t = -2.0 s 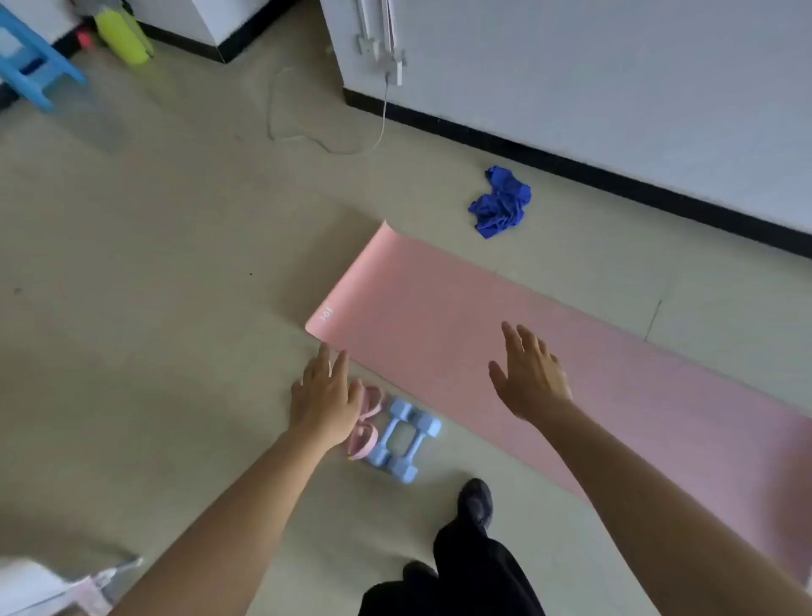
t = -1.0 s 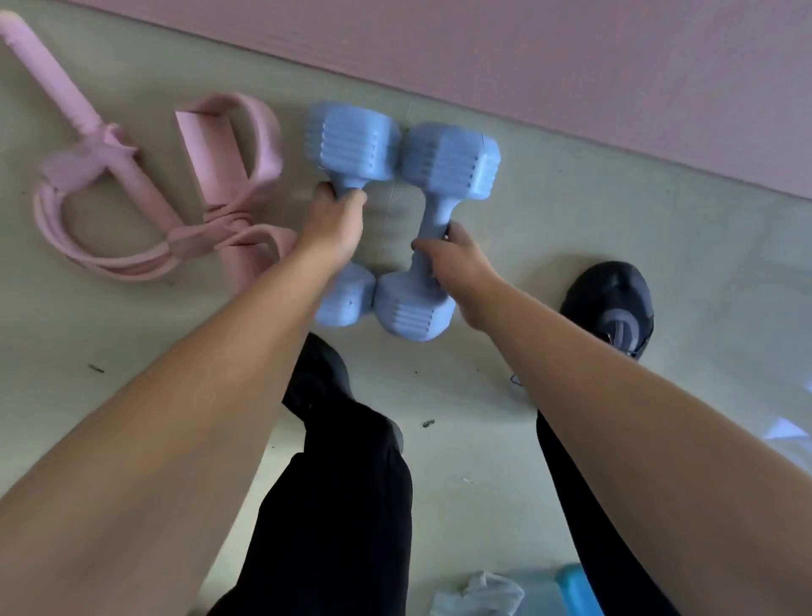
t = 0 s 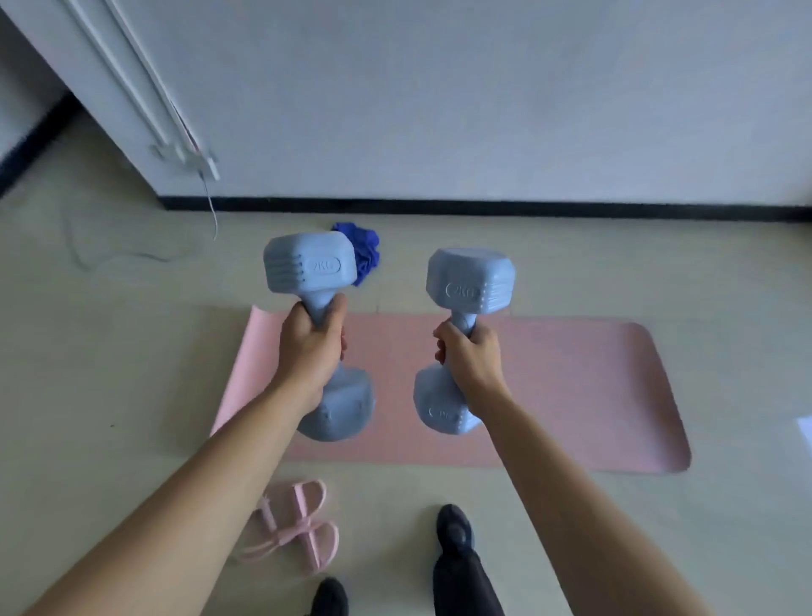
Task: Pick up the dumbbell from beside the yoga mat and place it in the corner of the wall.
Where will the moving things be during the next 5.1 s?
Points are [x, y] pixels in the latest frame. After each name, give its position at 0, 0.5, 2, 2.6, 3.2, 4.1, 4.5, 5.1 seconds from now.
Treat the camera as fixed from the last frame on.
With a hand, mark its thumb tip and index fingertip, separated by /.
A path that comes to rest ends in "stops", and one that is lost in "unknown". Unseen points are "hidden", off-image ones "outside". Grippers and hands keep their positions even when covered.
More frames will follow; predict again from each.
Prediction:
light blue dumbbell: [322, 337] [463, 307] outside outside outside [806, 236] [761, 245] [758, 236]
light blue dumbbell: [459, 340] outside outside outside outside outside outside [798, 227]
left hand: [339, 296]/[339, 323] [593, 151]/[523, 199] outside outside outside outside [785, 235]/[780, 235] [779, 230]/[776, 229]
right hand: [442, 336]/[442, 342] outside outside outside outside outside outside/[807, 244] [804, 232]/[791, 227]

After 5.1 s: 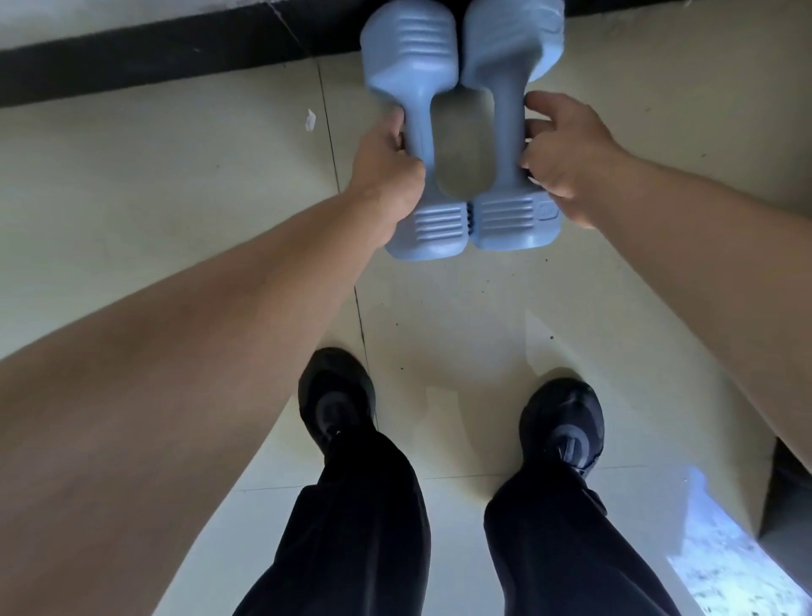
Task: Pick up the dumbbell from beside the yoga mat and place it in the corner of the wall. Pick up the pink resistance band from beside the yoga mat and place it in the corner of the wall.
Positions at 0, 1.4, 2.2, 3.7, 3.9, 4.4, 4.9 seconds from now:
light blue dumbbell: [419, 140] [414, 117] stops

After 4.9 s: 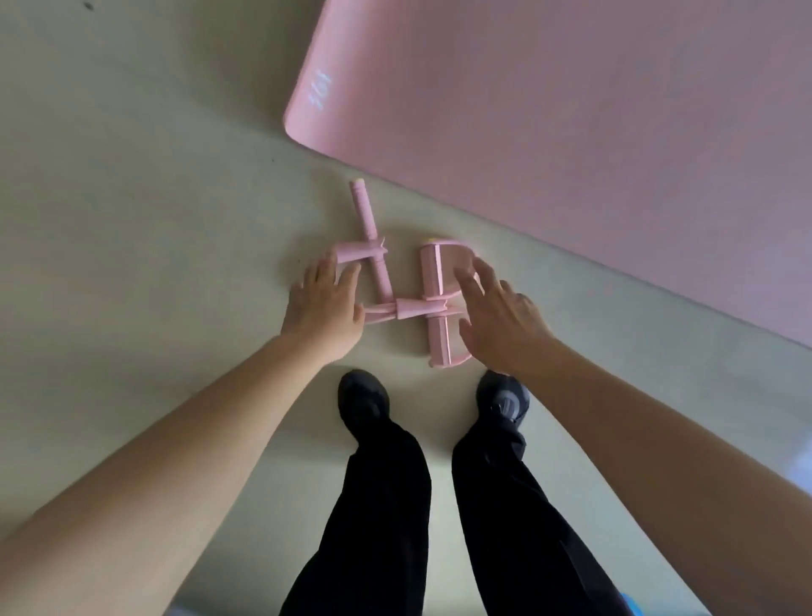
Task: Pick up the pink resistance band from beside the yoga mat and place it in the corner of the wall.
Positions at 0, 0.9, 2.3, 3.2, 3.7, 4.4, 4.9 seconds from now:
pink pedal resistance band: [397, 295] [403, 311] hidden hidden hidden hidden hidden
left hand: [356, 303]/[351, 262] [345, 281]/[343, 270] unknown
right hand: [468, 315]/[462, 264] [440, 328]/[433, 283] unknown

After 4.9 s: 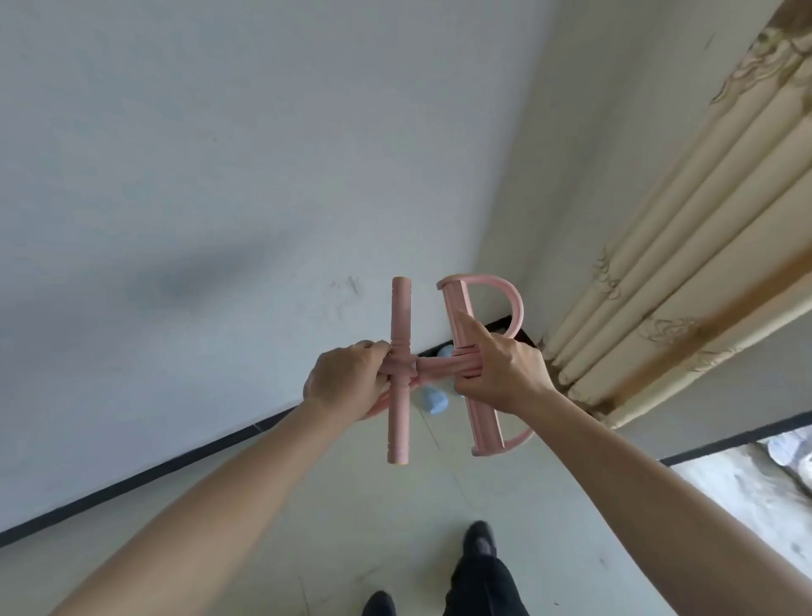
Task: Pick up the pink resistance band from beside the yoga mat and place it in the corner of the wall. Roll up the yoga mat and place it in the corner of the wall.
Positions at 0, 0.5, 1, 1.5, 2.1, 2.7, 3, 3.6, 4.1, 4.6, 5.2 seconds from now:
pink pedal resistance band: [431, 367] [418, 348] [406, 416] [396, 413] [389, 418] stops
left hand: [383, 369]/[383, 356] [390, 349]/[390, 342] [386, 421]/[385, 415] [376, 417]/[375, 414] [387, 394]/[373, 383] [334, 200]/[302, 171] [310, 201]/[245, 165] unknown
right hand: [466, 379]/[456, 316] [440, 345]/[424, 313] [423, 413]/[412, 390] [407, 412]/[402, 390] [420, 387]/[420, 365] [409, 200]/[420, 157] [394, 149]/[403, 89] outside unknown

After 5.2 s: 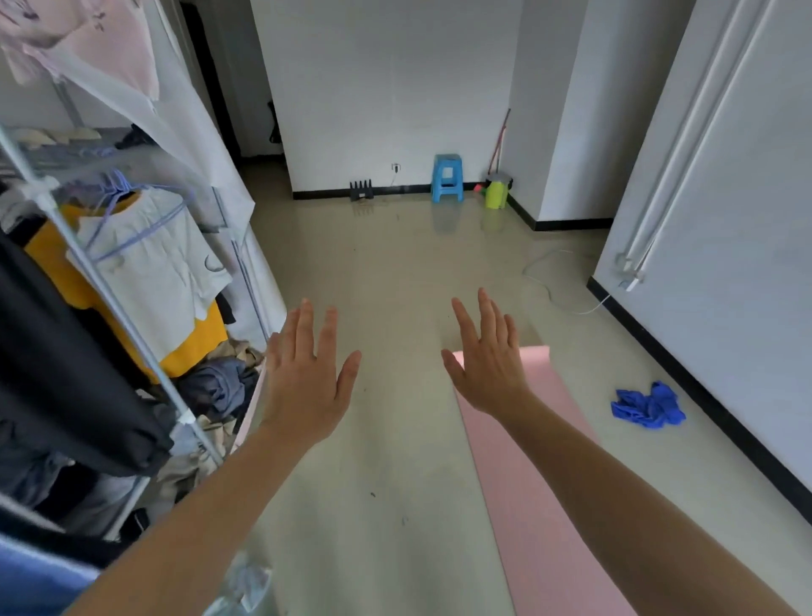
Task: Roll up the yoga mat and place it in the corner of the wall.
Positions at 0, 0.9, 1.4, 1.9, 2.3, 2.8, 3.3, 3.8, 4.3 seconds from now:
pink yoga mat: [546, 508] [546, 508] [546, 508] [546, 508] [546, 508] [546, 508] [546, 508] [513, 377] [515, 383]
left hand: [353, 354]/[327, 314] [395, 163]/[390, 147] [428, 149]/[429, 140] [520, 163]/[529, 156] [577, 163]/[595, 159] [581, 195]/[602, 198] [521, 288]/[530, 298] [498, 343]/[504, 353] [500, 358]/[509, 362]
right hand: [447, 351]/[461, 303] [435, 185]/[450, 168] [458, 174]/[472, 160] [534, 194]/[554, 188] [574, 194]/[595, 188] [540, 220]/[545, 217] [495, 293]/[491, 303] [489, 344]/[488, 355] [486, 361]/[489, 370]

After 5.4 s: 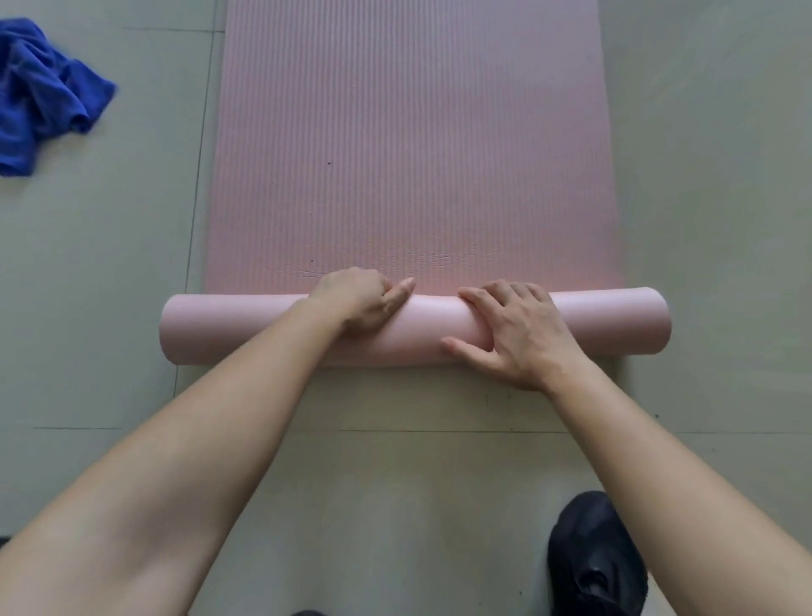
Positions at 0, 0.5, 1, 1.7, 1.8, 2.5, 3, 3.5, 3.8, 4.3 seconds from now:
pink yoga mat: [414, 197] [419, 188] [423, 212] [419, 161] [419, 161] [412, 179] [396, 216] [401, 169] [388, 208] [393, 196]
left hand: [412, 279]/[384, 300] [403, 255]/[369, 271] [432, 295]/[398, 290] [418, 219]/[382, 204] [422, 196]/[381, 207] [423, 210]/[397, 198] [416, 227]/[394, 237] [423, 179]/[386, 192] [398, 209]/[380, 225] [390, 197]/[359, 220]
right hand: [448, 341]/[468, 296] [455, 276]/[478, 266] [469, 249]/[484, 274] [468, 194]/[477, 191] [469, 217]/[485, 192] [465, 203]/[482, 177] [467, 259]/[474, 251] [463, 245]/[488, 202] [454, 239]/[466, 223] [443, 191]/[457, 204]

